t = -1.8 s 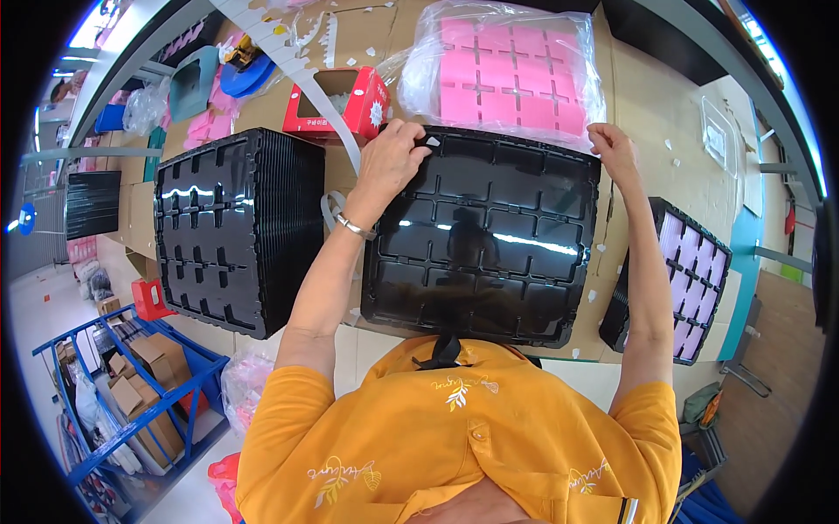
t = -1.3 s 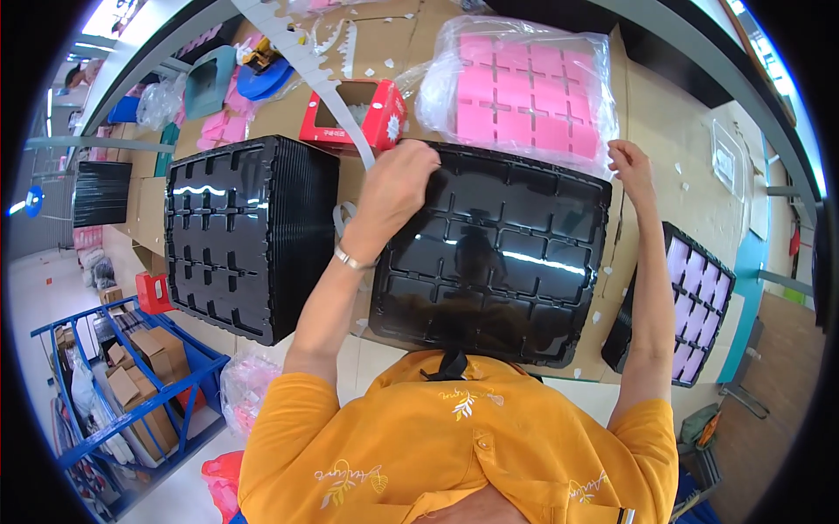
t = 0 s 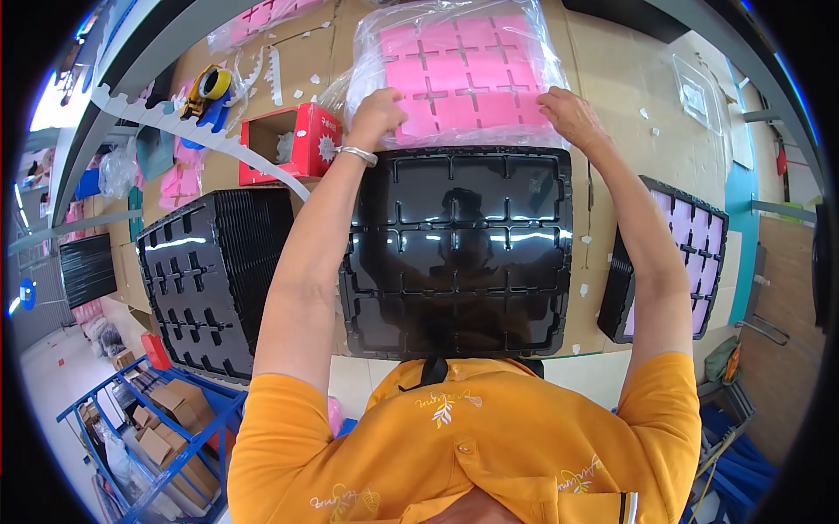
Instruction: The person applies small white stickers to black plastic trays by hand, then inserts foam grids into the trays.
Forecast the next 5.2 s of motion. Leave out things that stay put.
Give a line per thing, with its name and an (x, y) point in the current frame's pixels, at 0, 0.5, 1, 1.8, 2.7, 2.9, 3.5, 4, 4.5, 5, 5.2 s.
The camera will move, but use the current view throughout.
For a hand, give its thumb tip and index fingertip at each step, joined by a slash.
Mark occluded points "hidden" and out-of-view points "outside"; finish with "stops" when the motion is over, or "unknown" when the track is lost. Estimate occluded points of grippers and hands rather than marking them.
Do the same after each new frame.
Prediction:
pink foam grid sheet: (464, 79) (468, 64) (460, 36) (455, 127) (453, 256) (454, 254) (453, 260) (450, 268) (454, 257) stops
left hand: (400, 117)/(395, 103) (407, 64)/(412, 55) (395, 29)/(388, 28) (352, 165)/(355, 157) (360, 322)/(363, 319) (361, 326)/(365, 322) (370, 335)/(373, 330) (380, 368)/(359, 347) (402, 352)/(384, 323) (392, 347)/(374, 326) (389, 263)/(366, 240)
right hand: (543, 111)/(541, 103) (539, 96)/(540, 77) (508, 115)/(530, 58) (591, 162)/(576, 147) (545, 319)/(537, 317) (544, 321)/(538, 318) (542, 326)/(535, 323) (555, 340)/(556, 329) (536, 334)/(523, 317) (549, 326)/(537, 314) (558, 249)/(547, 229)

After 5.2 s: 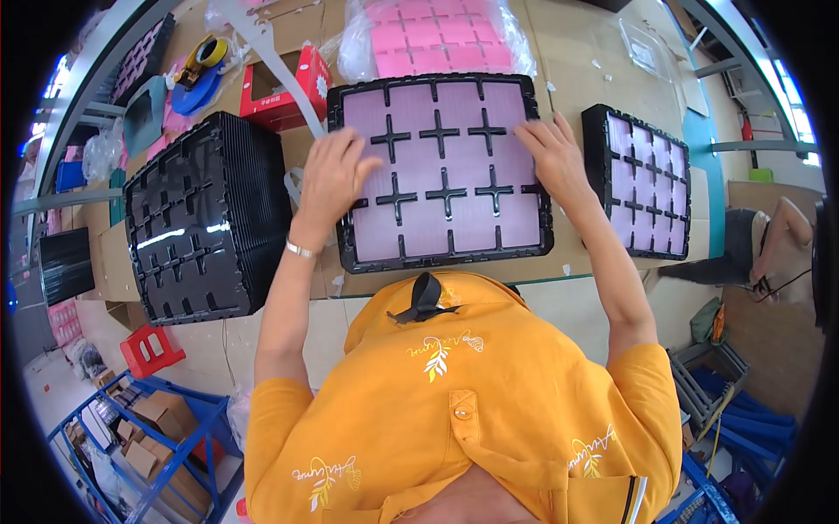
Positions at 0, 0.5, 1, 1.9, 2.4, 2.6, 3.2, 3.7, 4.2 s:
black plastic tray: (442, 170) (442, 170) (442, 163) (619, 179) (632, 184) (631, 187) (653, 187) stops
pink foam grid sheet: (442, 170) (442, 170) (442, 163) (618, 179) (634, 185) (632, 187) (653, 187) stops
long white sticker strip: (279, 68) (279, 68) (279, 68) (279, 68) (279, 68) (279, 68) (279, 68) (252, 30) (184, 67)
left hand: (381, 167)/(359, 149) (390, 151)/(368, 134) (325, 168)/(325, 164) (533, 152)/(532, 148) (582, 166)/(581, 165) (583, 174)/(580, 171) (501, 166)/(494, 154) (277, 75)/(264, 69) (239, 144)/(252, 146)
right hand: (533, 151)/(520, 135) (512, 120)/(500, 107) (557, 152)/(557, 142) (674, 192)/(671, 182) (680, 203)/(676, 193) (680, 201)/(675, 193) (668, 165)/(668, 156) (509, 71)/(504, 51) unknown

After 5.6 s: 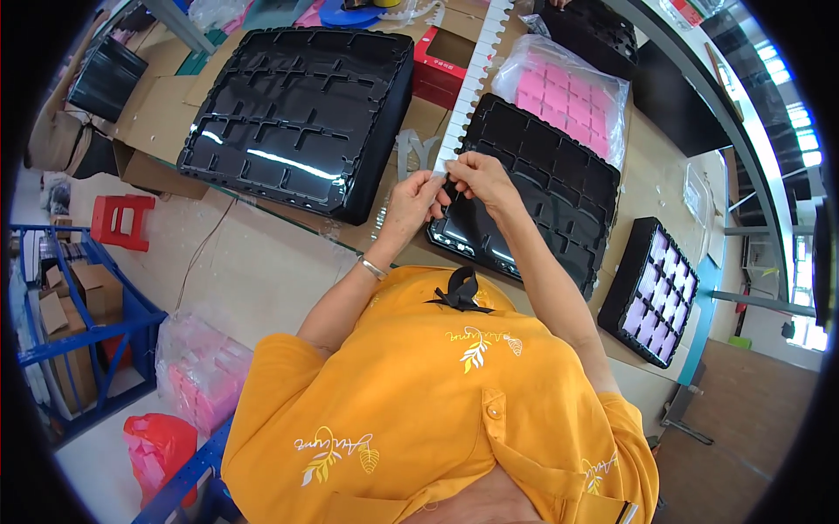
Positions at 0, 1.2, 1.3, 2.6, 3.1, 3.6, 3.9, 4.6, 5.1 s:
long white sticker strip: (469, 92) (468, 90) (467, 89) (461, 113) (448, 118) (448, 113) (447, 107) (456, 118) (457, 116)
small white sticker: (446, 160) (509, 133) stops
small white sticker: hidden hidden hidden (470, 223) (443, 225) hidden hidden hidden hidden
left hand: (440, 179)/(445, 184) (434, 170)/(439, 166) (434, 169)/(439, 164) (440, 166)/(445, 168) (430, 179)/(436, 174) (426, 181)/(434, 167) (423, 176)/(429, 163) (432, 178)/(439, 172) (431, 177)/(441, 172)
right hand: (446, 162)/(447, 169) (509, 130)/(523, 132) (509, 130)/(522, 131) (478, 222)/(482, 226) (456, 225)/(456, 224) (447, 194)/(434, 164) (441, 189)/(429, 162) (454, 197)/(436, 165) (468, 183)/(457, 162)

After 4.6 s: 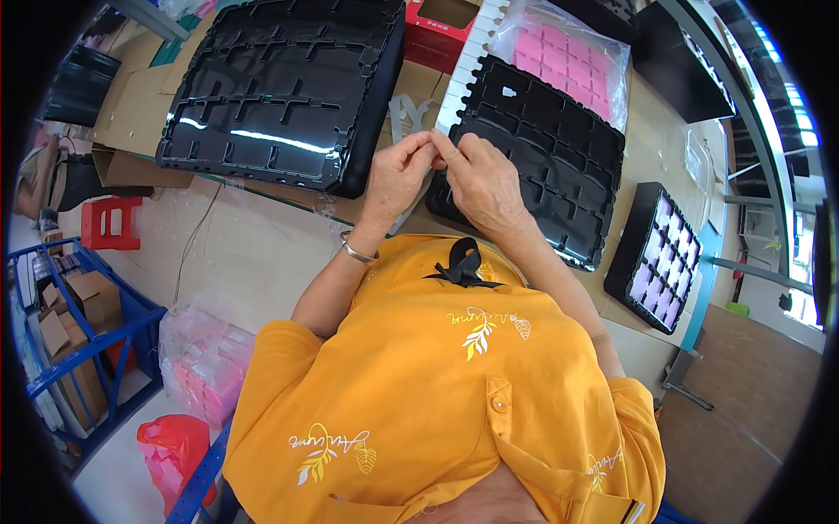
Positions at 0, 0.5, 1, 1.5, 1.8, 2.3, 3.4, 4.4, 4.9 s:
long white sticker strip: (460, 81) (463, 80) (436, 84) (458, 82) (471, 84) (466, 93) (452, 98) (462, 81) (472, 77)
left hand: (433, 146)/(440, 140) (433, 145)/(443, 140) (420, 167)/(438, 152) (435, 162)/(446, 153) (436, 164)/(449, 156) (432, 173)/(447, 158) (417, 167)/(428, 160) (445, 155)/(451, 156) (440, 143)/(439, 134)
right hand: (458, 166)/(438, 133) (474, 150)/(461, 129) (454, 183)/(428, 151) (468, 164)/(447, 145) (478, 160)/(458, 142) (460, 193)/(445, 159) (490, 214)/(474, 191) (454, 131)/(452, 137) (460, 132)/(464, 138)

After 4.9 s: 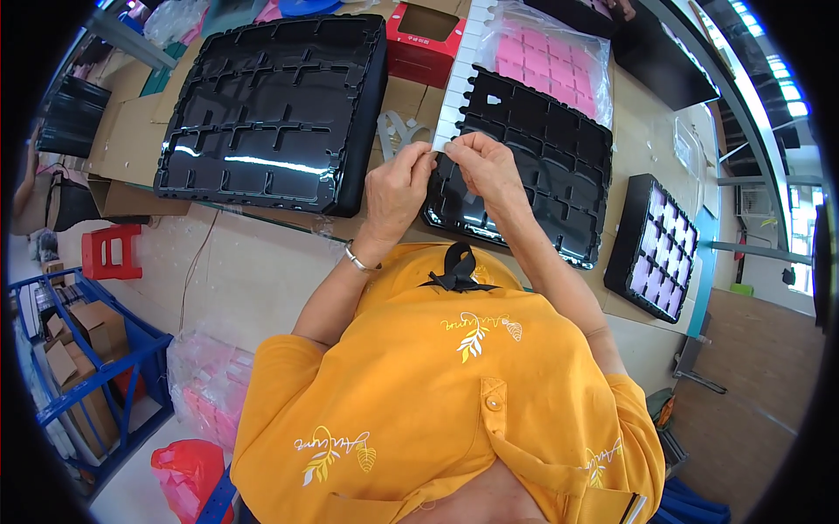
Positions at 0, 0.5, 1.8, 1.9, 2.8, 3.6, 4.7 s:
long white sticker strip: (455, 89) (447, 67) (449, 64) (451, 65) (469, 74) (445, 73) (451, 70)
small white sticker: (442, 145) (595, 144) stops
small white sticker: hidden hidden (432, 124) (435, 127) (570, 234) hidden hidden
left hand: (428, 157)/(427, 148) (406, 145)/(413, 141) (424, 140)/(424, 134) (419, 137)/(419, 129) (417, 125)/(423, 121) (416, 135)/(427, 124) (420, 146)/(433, 138)
right hand: (447, 144)/(451, 150) (591, 143)/(589, 146) (439, 121)/(443, 127) (440, 124)/(446, 133) (573, 231)/(582, 233) (461, 173)/(438, 140) (445, 160)/(429, 132)

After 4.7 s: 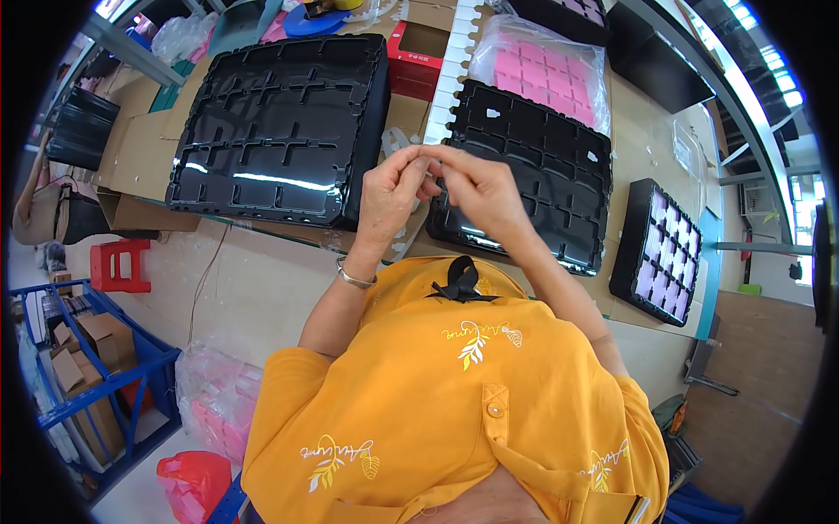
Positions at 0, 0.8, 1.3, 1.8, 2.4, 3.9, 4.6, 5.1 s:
long white sticker strip: (447, 85) (462, 95) (453, 88) (438, 82) (473, 33) stops
left hand: (423, 160)/(434, 153) (427, 162)/(437, 157) (416, 162)/(426, 154) (407, 154)/(416, 146) (444, 131)/(452, 113) (475, 114)/(465, 110) (482, 107)/(470, 110) (439, 83)/(425, 69)
right hand: (446, 173)/(430, 147) (591, 261)/(584, 245) (581, 267)/(574, 246) (605, 238)/(606, 223) (602, 209)/(601, 202) (594, 212)/(593, 205) (594, 209)/(593, 202) (564, 174)/(563, 166)

